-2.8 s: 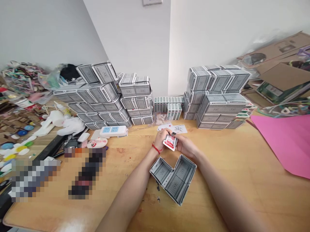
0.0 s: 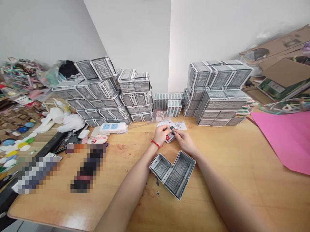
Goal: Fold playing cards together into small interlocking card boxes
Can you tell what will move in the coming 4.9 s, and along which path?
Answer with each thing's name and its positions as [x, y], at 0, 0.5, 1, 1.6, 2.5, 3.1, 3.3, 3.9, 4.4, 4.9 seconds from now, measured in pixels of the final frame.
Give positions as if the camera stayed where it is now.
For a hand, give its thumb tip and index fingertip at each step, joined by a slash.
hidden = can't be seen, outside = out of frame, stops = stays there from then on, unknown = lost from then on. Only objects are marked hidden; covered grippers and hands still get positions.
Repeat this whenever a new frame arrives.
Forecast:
folded interlocked playing cards: [170, 136] [171, 137] [171, 136] [171, 135] [174, 129] [173, 130] [173, 133] stops
right hand: [173, 134]/[169, 132] [174, 134]/[170, 136] [173, 134]/[168, 133] [174, 133]/[169, 131] [179, 130]/[176, 128] [177, 130]/[176, 129] [176, 131]/[175, 131] [177, 131]/[176, 131] [179, 130]/[178, 130] [179, 131]/[178, 129]

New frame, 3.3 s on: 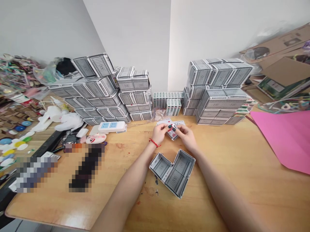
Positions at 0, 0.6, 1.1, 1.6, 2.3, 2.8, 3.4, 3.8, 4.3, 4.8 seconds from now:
right hand: [176, 130]/[175, 130] [176, 130]/[176, 130] [178, 129]/[178, 129] [178, 130]/[177, 128] [179, 131]/[179, 129] [176, 130]/[174, 134] [176, 129]/[173, 129] [176, 129]/[173, 131] [174, 130]/[171, 133] [172, 132]/[168, 131]

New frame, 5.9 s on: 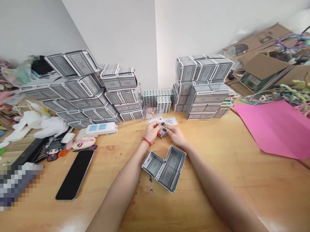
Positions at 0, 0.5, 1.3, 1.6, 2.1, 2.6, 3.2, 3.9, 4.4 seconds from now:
folded interlocked playing cards: [162, 131] [167, 124] [165, 129] stops
left hand: [164, 125]/[164, 125] [158, 121]/[163, 121] [161, 125]/[161, 131] [162, 125]/[162, 130] [162, 125]/[161, 133] [163, 125]/[162, 122] [161, 124]/[162, 125] [161, 127]/[167, 129] [161, 128]/[167, 128]
right hand: [165, 129]/[159, 127] [170, 124]/[167, 122] [168, 124]/[166, 129] [169, 123]/[168, 129] [168, 123]/[169, 134] [168, 125]/[167, 124] [171, 125]/[167, 124] stops

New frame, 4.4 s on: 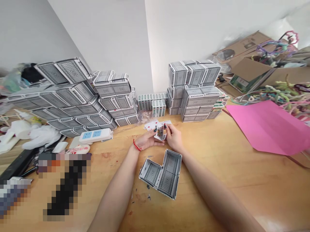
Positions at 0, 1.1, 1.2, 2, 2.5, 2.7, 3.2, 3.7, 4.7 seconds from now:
folded interlocked playing cards: [160, 132] [166, 128] [166, 129] stops
left hand: [156, 132]/[163, 132] [165, 137]/[163, 135] [165, 137]/[163, 135] [161, 138]/[162, 139] [162, 137]/[163, 138] stops
right hand: [167, 128]/[163, 128] [166, 130]/[166, 125] [165, 130]/[166, 122] [165, 127]/[162, 122] [162, 129]/[161, 124] [162, 130]/[160, 124] [166, 126]/[162, 122] [164, 128]/[161, 123] [165, 129]/[164, 123]

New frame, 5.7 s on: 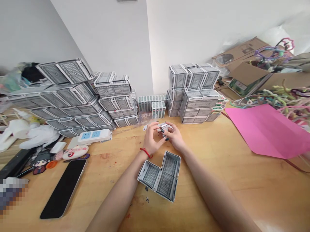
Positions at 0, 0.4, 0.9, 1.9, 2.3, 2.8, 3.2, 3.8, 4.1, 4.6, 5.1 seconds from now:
folded interlocked playing cards: [164, 130] [164, 130] [162, 132] [161, 131] [160, 132] [160, 133] [159, 133] [158, 131] [157, 131] [163, 134] [161, 138]
left hand: [165, 137]/[160, 129] [157, 129]/[155, 124] [157, 132]/[161, 129] [162, 140]/[160, 127] [162, 141]/[160, 128] [159, 140]/[160, 129] [158, 140]/[160, 129] [156, 138]/[155, 127] [157, 138]/[157, 127] [161, 142]/[165, 128] [161, 134]/[162, 135]
right hand: [164, 131]/[166, 123] [161, 136]/[164, 123] [160, 138]/[162, 126] [164, 134]/[164, 124] [164, 135]/[162, 125] [163, 131]/[159, 129] [163, 132]/[160, 134] [162, 135]/[160, 131] [163, 136]/[160, 132] [167, 130]/[164, 132] [165, 132]/[163, 136]

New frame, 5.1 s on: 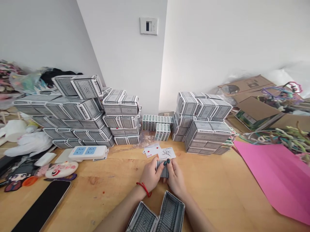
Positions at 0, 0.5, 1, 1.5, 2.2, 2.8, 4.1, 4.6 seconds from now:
folded interlocked playing cards: [163, 169] [162, 168] [162, 168] [158, 176] stops
red diamond playing card: [153, 150] [153, 150] [153, 150] [153, 150] [155, 152] [144, 144] [167, 152] [163, 157]
joker playing card: [168, 153] [168, 153] [168, 153] [168, 153] [164, 157] [163, 158] [164, 157] [163, 161]
left hand: [163, 164]/[163, 164] [164, 162]/[161, 169] [161, 160]/[159, 170] [155, 157]/[156, 153] [155, 156]/[155, 150] [138, 145]/[141, 152] [158, 158]/[162, 155] [155, 155]/[158, 147]
right hand: [168, 162]/[165, 166] [168, 160]/[166, 171] [167, 161]/[164, 166] [169, 160]/[169, 161] [164, 161]/[168, 152] [163, 162]/[166, 154] [168, 160]/[169, 151] [165, 160]/[164, 157]

